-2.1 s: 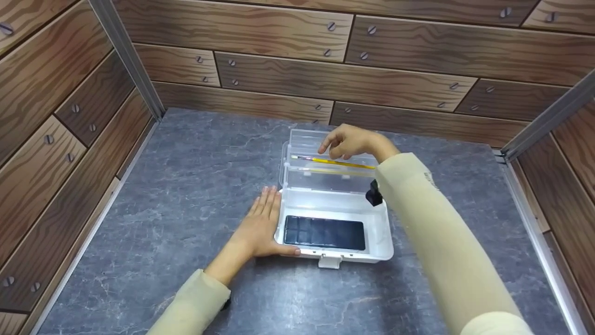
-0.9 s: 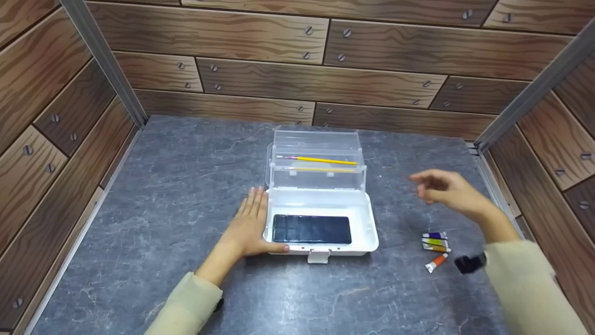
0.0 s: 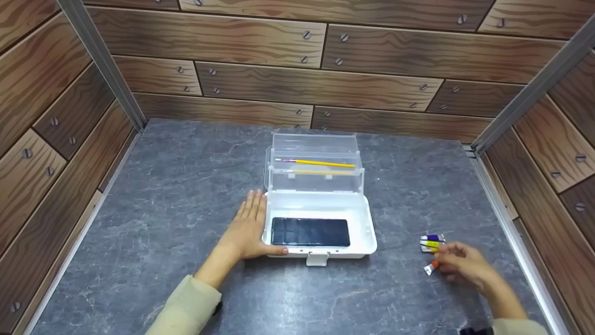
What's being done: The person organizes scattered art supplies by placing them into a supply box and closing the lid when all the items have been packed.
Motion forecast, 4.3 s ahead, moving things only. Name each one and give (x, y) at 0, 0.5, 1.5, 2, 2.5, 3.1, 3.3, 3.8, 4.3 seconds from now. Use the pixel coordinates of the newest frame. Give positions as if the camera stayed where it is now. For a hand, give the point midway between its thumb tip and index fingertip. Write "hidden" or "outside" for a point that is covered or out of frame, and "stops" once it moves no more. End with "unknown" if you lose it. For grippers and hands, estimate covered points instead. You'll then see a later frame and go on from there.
orange paint tube: (432, 266) (435, 267) (431, 262) (426, 249) (411, 231) (383, 208) (374, 201) (361, 191) (357, 191)
right hand: (439, 256) (438, 259) (432, 259) (427, 247) (412, 228) (384, 206) (377, 200) (365, 190) (360, 191)

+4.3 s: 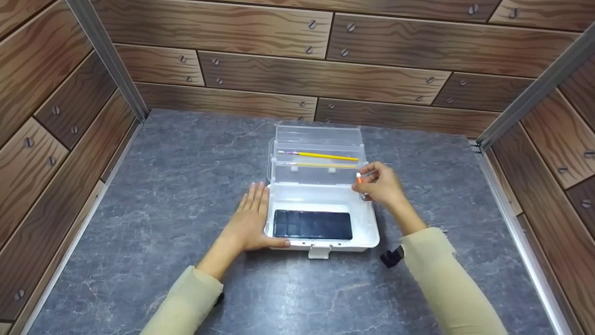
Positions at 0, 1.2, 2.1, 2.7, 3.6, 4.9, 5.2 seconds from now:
ochre paint tube: (433, 244) (433, 244) (429, 245) (429, 239) (412, 225) (412, 222) (415, 220)
yellow paint tube: (435, 237) (435, 237) (432, 238) (429, 229) (411, 217) stops
purple paint tube: (433, 232) (433, 232) (433, 232) (428, 223) (407, 209) stops
right hand: (363, 185) (409, 195) (439, 231) (435, 232) (422, 217) (414, 217) (418, 214)

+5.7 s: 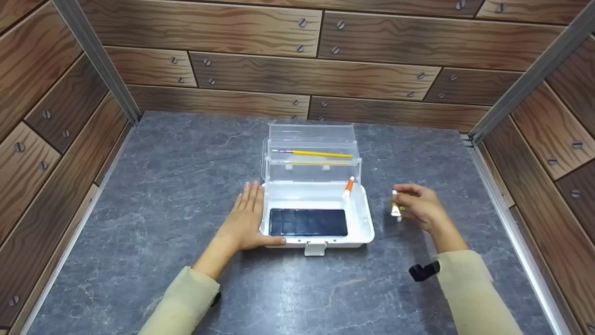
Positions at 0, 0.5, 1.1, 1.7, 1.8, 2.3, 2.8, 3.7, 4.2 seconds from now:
ochre paint tube: (395, 203) (375, 191) (348, 183) (342, 183) (342, 183) (341, 184) (340, 184) (326, 183) (326, 183)
right hand: (399, 196) (380, 184) (354, 177) (348, 177) (348, 177) (346, 179) (346, 179) (346, 179) (355, 178)

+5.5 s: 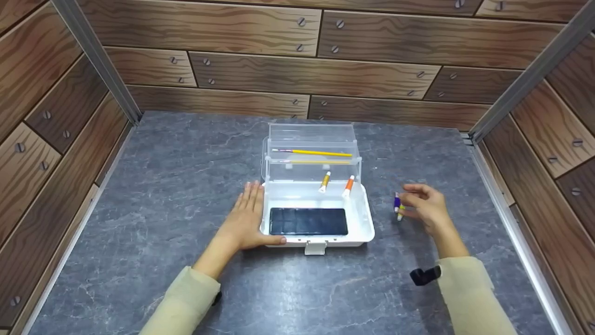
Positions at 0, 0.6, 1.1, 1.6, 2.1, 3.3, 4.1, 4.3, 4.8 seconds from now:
yellow paint tube: (401, 212) (401, 212) (401, 212) (401, 211) (401, 210) (390, 201) (378, 189) (383, 189) (378, 184)
right hand: (407, 195) (413, 208) (410, 209) (406, 208) (404, 212) (401, 204) (383, 188) (383, 183) (383, 179)

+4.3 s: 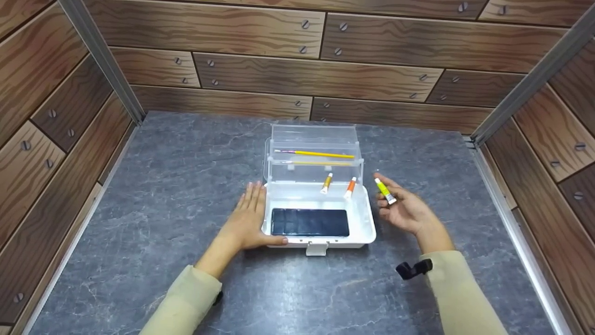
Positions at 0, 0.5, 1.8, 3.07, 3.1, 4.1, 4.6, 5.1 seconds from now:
yellow paint tube: (385, 191) (380, 186) (351, 179) (337, 184) stops
right hand: (385, 185) (385, 181) (354, 179) (356, 179) (357, 179) (406, 199) (406, 205) (398, 202)

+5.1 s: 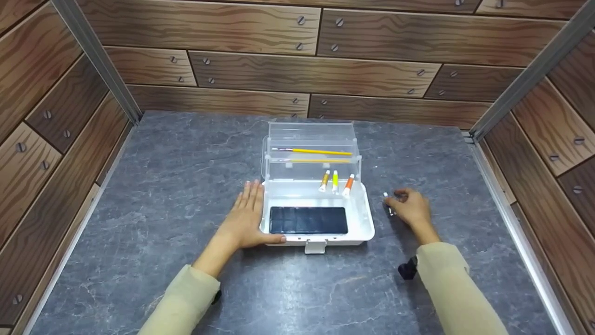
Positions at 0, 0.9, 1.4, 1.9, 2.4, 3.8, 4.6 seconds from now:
purple paint tube: (389, 204) (387, 204) (383, 197) (371, 187) (354, 180) (319, 178) (318, 179)
right hand: (397, 199) (390, 203) (386, 196) (375, 186) (356, 180) (324, 178) (323, 179)

